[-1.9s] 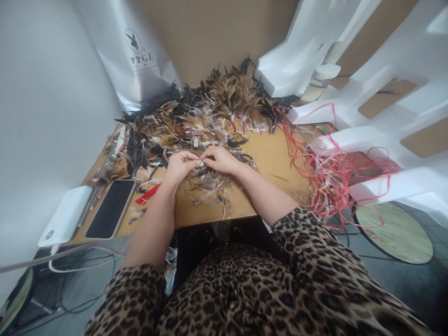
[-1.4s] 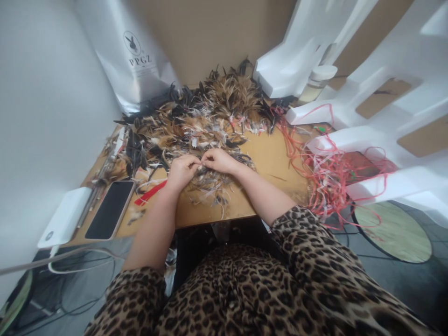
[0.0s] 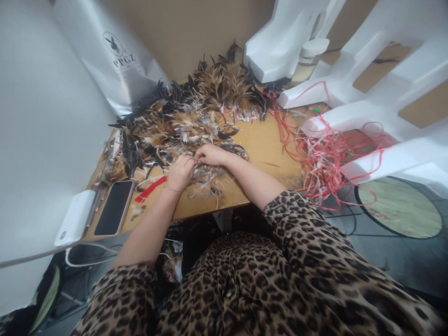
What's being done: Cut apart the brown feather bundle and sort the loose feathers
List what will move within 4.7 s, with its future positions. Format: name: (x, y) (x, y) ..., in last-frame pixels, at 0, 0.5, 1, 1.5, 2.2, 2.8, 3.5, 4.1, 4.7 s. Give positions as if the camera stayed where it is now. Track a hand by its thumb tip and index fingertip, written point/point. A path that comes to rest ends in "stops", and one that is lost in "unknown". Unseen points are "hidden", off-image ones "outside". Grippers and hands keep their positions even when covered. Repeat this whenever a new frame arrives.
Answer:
brown feather bundle: (195, 161) (193, 161) (192, 157) (192, 161) (191, 157) (186, 144) (191, 136) (186, 135) (185, 136)
left hand: (195, 164)/(197, 165) (192, 166)/(194, 167) (191, 167)/(192, 169) (193, 167)/(194, 169) (194, 168)/(194, 170) (186, 150)/(189, 154) (195, 150)/(193, 149) (192, 149)/(190, 151) (193, 149)/(187, 150)
right hand: (200, 161)/(196, 162) (199, 158)/(198, 160) (200, 150)/(198, 152) (197, 161)/(198, 160) (196, 156)/(196, 157) (190, 143)/(192, 146) (192, 141)/(197, 143) (196, 130)/(198, 134) (191, 145)/(194, 147)

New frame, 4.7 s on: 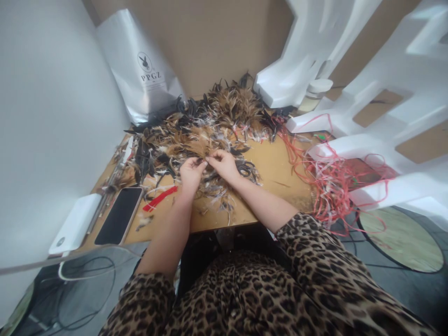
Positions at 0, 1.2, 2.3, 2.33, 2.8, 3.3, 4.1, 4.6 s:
brown feather bundle: (202, 149) (204, 150) (206, 150) (206, 150) (204, 151) (205, 152) (213, 157) (206, 149)
left hand: (208, 162)/(202, 162) (208, 165)/(206, 164) (208, 165)/(202, 163) (208, 164)/(202, 162) (209, 165)/(206, 163) (210, 164)/(209, 163) (215, 173)/(212, 167) (209, 164)/(206, 163)
right hand: (207, 158)/(209, 161) (208, 159)/(208, 161) (207, 158)/(211, 162) (208, 158)/(210, 161) (207, 158)/(211, 162) (209, 155)/(211, 148) (212, 153)/(214, 155) (220, 141)/(216, 149)

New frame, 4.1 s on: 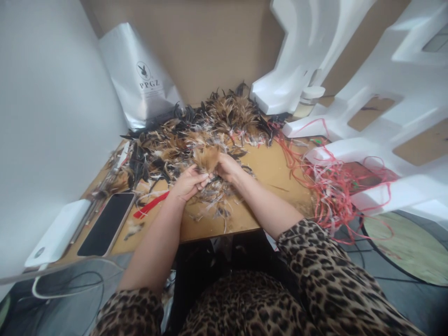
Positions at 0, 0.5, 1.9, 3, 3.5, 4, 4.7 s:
brown feather bundle: (207, 160) (201, 152) (204, 150) (256, 135) stops
left hand: (210, 176)/(207, 170) (204, 168)/(202, 167) (206, 168)/(204, 169) (200, 163)/(201, 162) (187, 158)/(188, 158) (188, 158)/(187, 157) (198, 163)/(197, 167)
right hand: (207, 156)/(209, 158) (215, 144)/(212, 152) (202, 159)/(207, 164) (262, 143)/(261, 143) (225, 141)/(223, 143) (216, 155)/(211, 150) (206, 151)/(201, 148)

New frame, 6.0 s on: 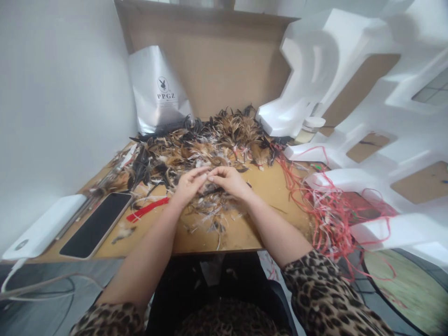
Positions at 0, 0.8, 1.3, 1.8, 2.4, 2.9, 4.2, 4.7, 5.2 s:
small bunch of pale tan feathers: hidden hidden hidden hidden (197, 170) (199, 165) (188, 159) stops
left hand: (206, 176)/(208, 170) (203, 176)/(203, 180) (196, 172)/(196, 174) (191, 167)/(191, 168) (195, 170)/(196, 170) (186, 163)/(188, 164) (192, 168)/(190, 167) stops
right hand: (209, 178)/(209, 179) (231, 160)/(230, 161) (248, 151)/(246, 154) (228, 183)/(228, 184) (200, 172)/(199, 170) (209, 167)/(208, 168) (200, 191)/(204, 191) (206, 169)/(205, 170) (202, 165)/(205, 170)

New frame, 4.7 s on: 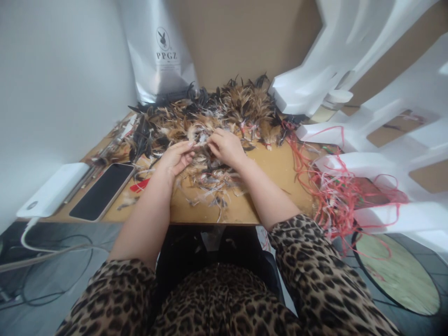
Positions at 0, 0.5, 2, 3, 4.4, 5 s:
small bunch of pale tan feathers: (193, 135) (191, 133) (184, 129) (181, 130) (189, 134) (197, 139)
right hand: (210, 143)/(209, 145) (206, 138)/(209, 145) (205, 157)/(205, 160) (209, 150)/(213, 153) (209, 141)/(213, 143) (211, 140)/(215, 140)

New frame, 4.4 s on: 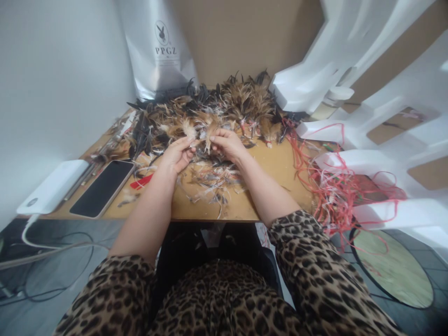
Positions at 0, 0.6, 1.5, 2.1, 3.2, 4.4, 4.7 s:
small bunch of pale tan feathers: (189, 131) (197, 136) (198, 136) (197, 136) (201, 139) stops
left hand: (195, 140)/(193, 139) (197, 146)/(196, 145) (200, 149)/(199, 146) (198, 148)/(196, 146) (203, 151)/(207, 146) (204, 149)/(203, 148) (206, 151)/(203, 150)
right hand: (209, 138)/(214, 140) (211, 136)/(215, 137) (211, 133)/(217, 134) (210, 134)/(216, 135) (207, 136)/(211, 137) (209, 134)/(211, 136) (215, 127)/(218, 132)

